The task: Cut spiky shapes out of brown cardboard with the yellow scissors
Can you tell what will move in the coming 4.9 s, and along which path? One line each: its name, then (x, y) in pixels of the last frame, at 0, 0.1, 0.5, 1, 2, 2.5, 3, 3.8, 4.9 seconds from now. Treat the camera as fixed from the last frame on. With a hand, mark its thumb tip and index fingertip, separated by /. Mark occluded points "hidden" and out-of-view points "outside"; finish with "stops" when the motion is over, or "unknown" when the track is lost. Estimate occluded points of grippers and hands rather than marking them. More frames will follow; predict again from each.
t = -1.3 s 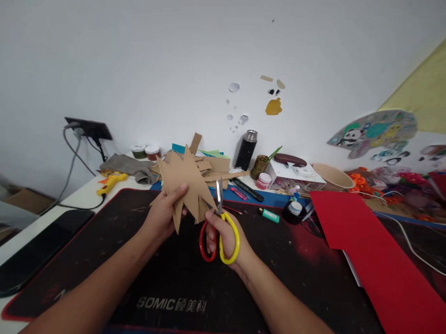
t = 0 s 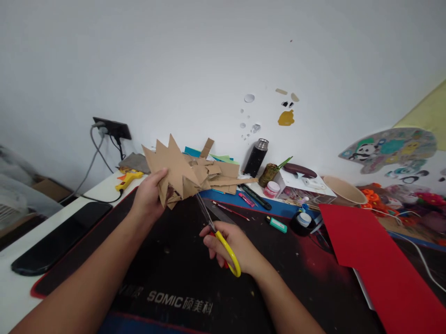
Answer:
spiky brown cardboard cutout: (171, 167) (172, 168) (178, 171) (177, 172) (176, 172) (181, 176) (188, 179) (193, 182) hidden
right hand: (199, 236)/(201, 238) (197, 240)/(200, 239) (198, 239)/(201, 235) (195, 243)/(201, 235) (191, 255)/(200, 239) (189, 255)/(201, 236) (195, 236)/(200, 236) (197, 231)/(205, 240) (191, 240)/(200, 245)

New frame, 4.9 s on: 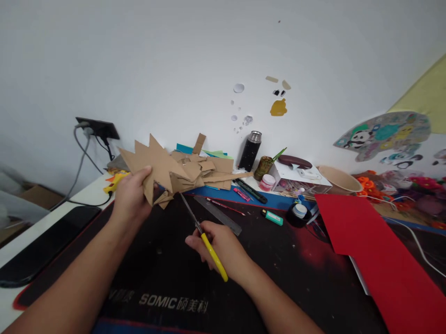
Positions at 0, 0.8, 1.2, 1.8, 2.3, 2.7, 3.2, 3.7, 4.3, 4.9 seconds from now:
spiky brown cardboard cutout: hidden (174, 171) (179, 174) (178, 174) (179, 174) (186, 178) (189, 179) (187, 177) stops
scissors with yellow and red handles: (202, 234) (199, 235) (203, 230) (202, 233) (204, 230) (206, 229) (210, 226) stops
right hand: (184, 240)/(193, 243) (182, 246)/(188, 245) (188, 235)/(190, 238) (186, 246)/(187, 239) (193, 234)/(187, 236) (187, 228)/(190, 232) (188, 225)/(195, 230) (190, 222)/(196, 229) (191, 223)/(199, 231) (194, 227)/(198, 231)

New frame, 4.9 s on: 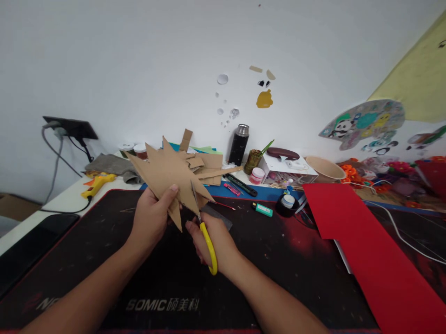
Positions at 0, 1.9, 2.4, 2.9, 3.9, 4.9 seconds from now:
spiky brown cardboard cutout: (171, 176) (174, 177) (177, 180) stops
scissors with yellow and red handles: (201, 224) (214, 213) stops
right hand: (183, 226)/(188, 229) (198, 202)/(199, 206) (192, 209)/(201, 218) (191, 210)/(201, 218) (191, 210)/(201, 217) (194, 209)/(202, 221)

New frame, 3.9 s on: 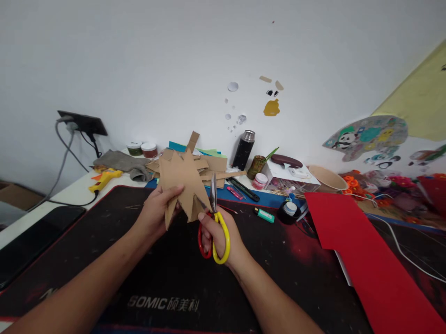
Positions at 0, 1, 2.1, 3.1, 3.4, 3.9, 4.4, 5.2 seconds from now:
spiky brown cardboard cutout: (183, 181) (185, 182) (172, 173) (184, 174) (179, 173) (184, 181) (184, 184) (180, 175)
scissors with yellow and red handles: (215, 215) (216, 216) (217, 214) (226, 209) (228, 209) (230, 209) (213, 221) (218, 216)
left hand: (188, 187)/(181, 183) (191, 185)/(186, 187) (174, 176)/(168, 182) (192, 188)/(196, 191) (192, 193)/(191, 195) (192, 192)/(199, 190) (190, 192)/(192, 187) (188, 182)/(185, 179)
right hand: (196, 211)/(204, 218) (200, 210)/(205, 222) (204, 205)/(201, 215) (210, 201)/(213, 211) (212, 200)/(214, 207) (213, 203)/(214, 207) (205, 219)/(200, 210) (201, 215)/(199, 208)

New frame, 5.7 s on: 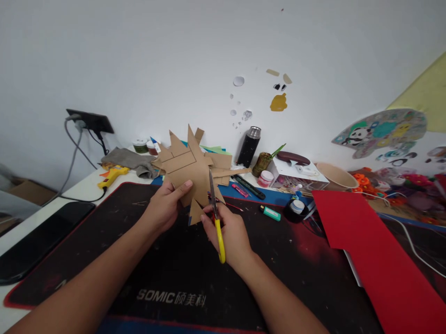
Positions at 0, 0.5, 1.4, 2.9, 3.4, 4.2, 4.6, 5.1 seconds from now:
spiky brown cardboard cutout: (188, 170) (178, 165) (157, 158) (186, 172) (190, 176) (191, 178) stops
scissors with yellow and red handles: (216, 216) (210, 223) (194, 239) (196, 232) (200, 229) stops
left hand: (198, 181)/(193, 176) (183, 173)/(179, 170) (154, 159)/(152, 159) (180, 174)/(179, 182) (181, 174)/(183, 182) (182, 176)/(184, 184) stops
right hand: (203, 217)/(203, 214) (189, 226)/(191, 219) (177, 274)/(175, 241) (178, 248)/(178, 235) (182, 232)/(183, 236) (181, 231)/(192, 241) (183, 234)/(191, 241) (185, 237)/(189, 241)

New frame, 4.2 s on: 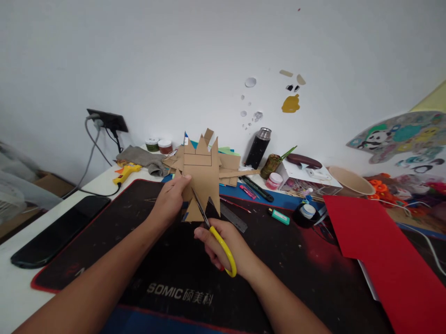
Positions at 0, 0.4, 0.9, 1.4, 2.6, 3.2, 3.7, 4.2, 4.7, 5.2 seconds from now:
left hand: (192, 175)/(194, 183) (192, 175)/(194, 184) (193, 176)/(194, 185) (194, 176)/(192, 186) (188, 174)/(188, 185) (187, 174)/(186, 185) (191, 176)/(191, 182) (189, 174)/(191, 186) (188, 174)/(187, 190) (189, 170)/(192, 181)
right hand: (191, 229)/(200, 239) (191, 232)/(199, 240) (193, 235)/(197, 239) (192, 235)/(195, 240) (189, 255)/(190, 238) (189, 232)/(190, 236) (193, 226)/(195, 235) (192, 227)/(201, 239) (190, 228)/(201, 239) (189, 235)/(197, 242)

